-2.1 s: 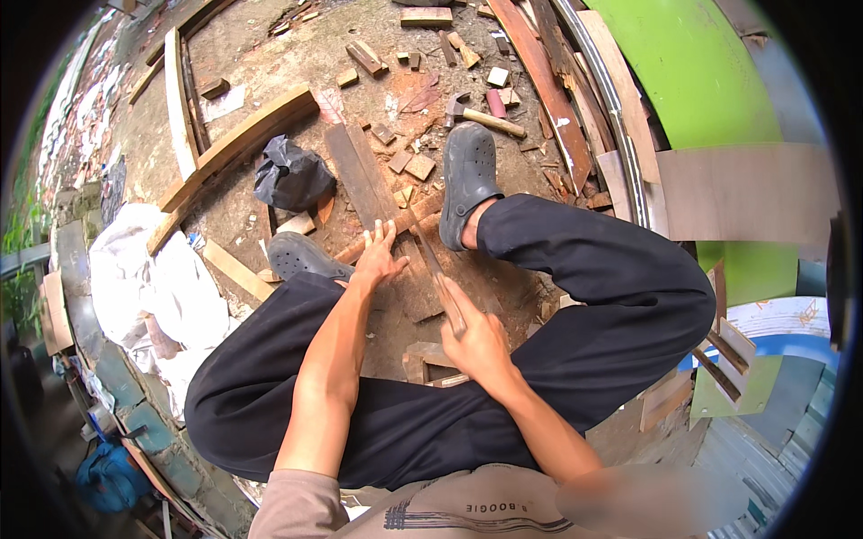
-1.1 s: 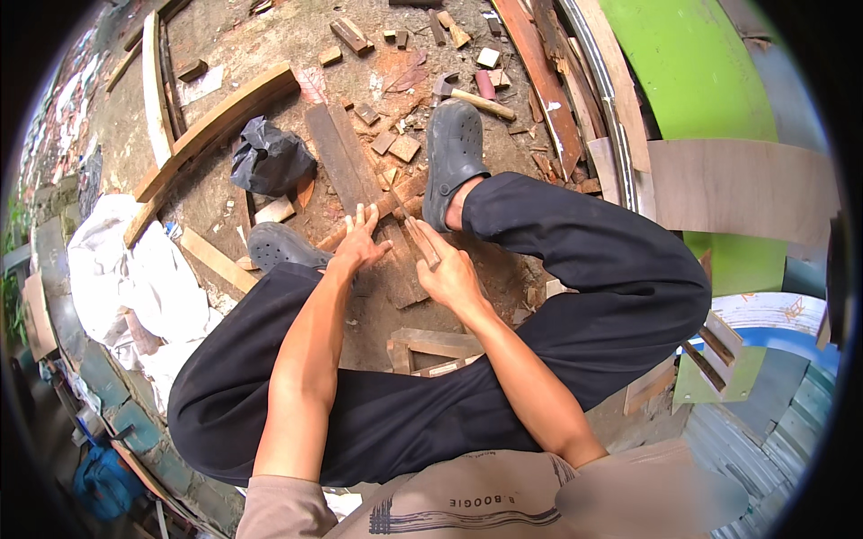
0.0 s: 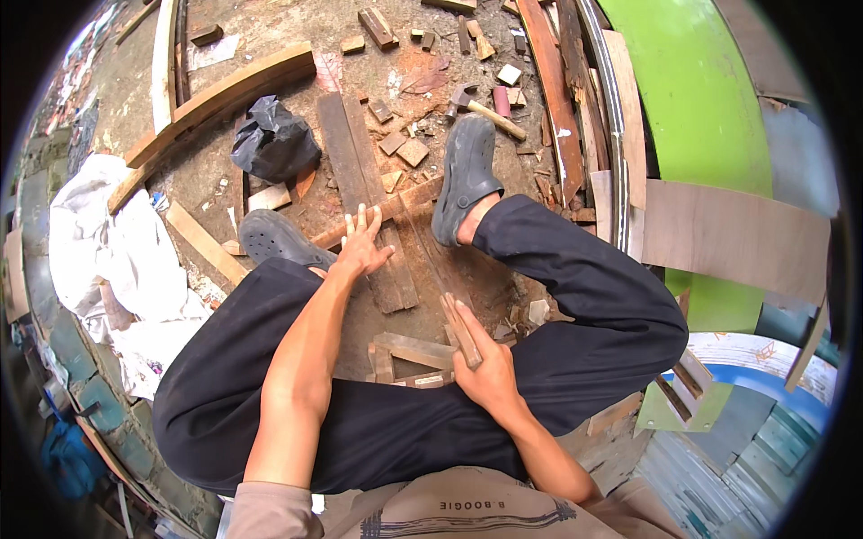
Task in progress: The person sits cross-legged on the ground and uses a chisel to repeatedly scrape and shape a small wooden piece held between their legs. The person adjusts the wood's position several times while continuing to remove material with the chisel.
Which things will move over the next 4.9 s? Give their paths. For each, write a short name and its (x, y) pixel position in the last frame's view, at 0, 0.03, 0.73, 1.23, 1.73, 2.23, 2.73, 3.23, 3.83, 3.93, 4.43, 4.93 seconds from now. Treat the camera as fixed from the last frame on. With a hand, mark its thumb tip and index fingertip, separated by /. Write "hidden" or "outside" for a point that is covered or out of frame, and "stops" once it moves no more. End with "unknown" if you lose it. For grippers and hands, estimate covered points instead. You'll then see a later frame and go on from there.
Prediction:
hand saw with wooden handle: (442, 291) (440, 284) (420, 239) (432, 267) (441, 275) (442, 278) (426, 254) (413, 209) (426, 222) (426, 234) (511, 270) (520, 252)
left hand: (393, 250)/(378, 205) (393, 249)/(378, 205) (391, 242)/(378, 200) (393, 242)/(379, 202) (394, 243)/(379, 200) (392, 243)/(377, 201) (392, 243)/(377, 200) (389, 243)/(373, 199) (399, 237)/(382, 194) (398, 235)/(381, 191) (408, 233)/(379, 193) (478, 260)/(487, 223)
right hand: (446, 324)/(452, 272) (444, 321)/(450, 269) (433, 295)/(437, 241) (444, 323)/(447, 266) (453, 328)/(456, 275) (450, 326)/(456, 275) (436, 305)/(444, 254) (425, 271)/(433, 227) (434, 273)/(443, 232) (435, 281)/(444, 240) (527, 347)/(537, 306) (532, 327)/(543, 287)

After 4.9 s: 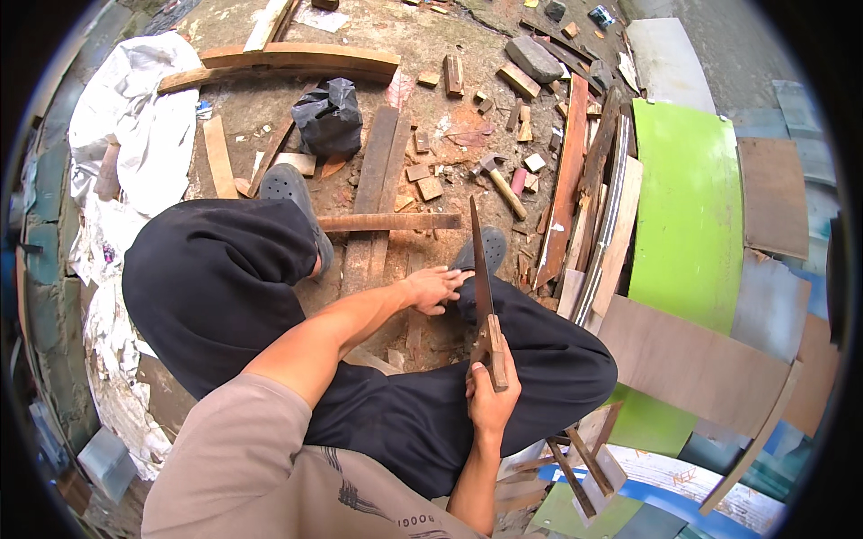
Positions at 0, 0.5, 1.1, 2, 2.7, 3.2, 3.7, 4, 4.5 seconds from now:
hand saw with wooden handle: (485, 296) (474, 289) (468, 286) (468, 287) (453, 291) (449, 298) (424, 295) (416, 295) (399, 300)
short wooden strip with a grey side: (386, 222) (386, 222) (376, 224) (371, 235) (384, 245) stops
left hand: (439, 305)/(459, 277) (418, 303)/(436, 277) (357, 242)/(362, 210) (328, 239)/(351, 211) (335, 242)/(351, 217) (345, 235)/(351, 222) (343, 239)/(354, 223) (364, 251)/(378, 219) (394, 257)/(402, 233)
right hand: (474, 365)/(494, 334) (467, 355)/(486, 329) (460, 345)/(480, 315) (458, 343)/(478, 314) (446, 344)/(466, 316) (438, 357)/(463, 329) (411, 346)/(438, 319) (398, 338)/(424, 314) (369, 338)/(405, 314)

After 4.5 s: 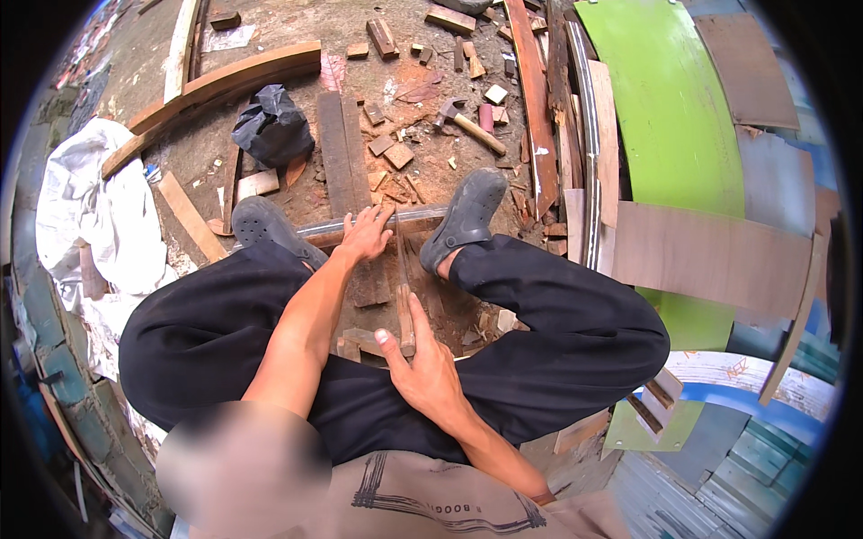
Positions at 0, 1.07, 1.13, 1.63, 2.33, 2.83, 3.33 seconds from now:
hand saw with wooden handle: (403, 283) (404, 270) (403, 272) (411, 262) (404, 254) (400, 236) (406, 265)
left hand: (389, 236)/(389, 208) (382, 245)/(356, 211) (381, 248)/(354, 212) (379, 252)/(358, 207) (380, 257)/(359, 209) stops
right hand: (386, 333)/(415, 294) (392, 314)/(409, 274) (389, 323)/(406, 281) (393, 310)/(407, 269) (388, 310)/(406, 263) (385, 282)/(405, 249) (392, 324)/(408, 276)

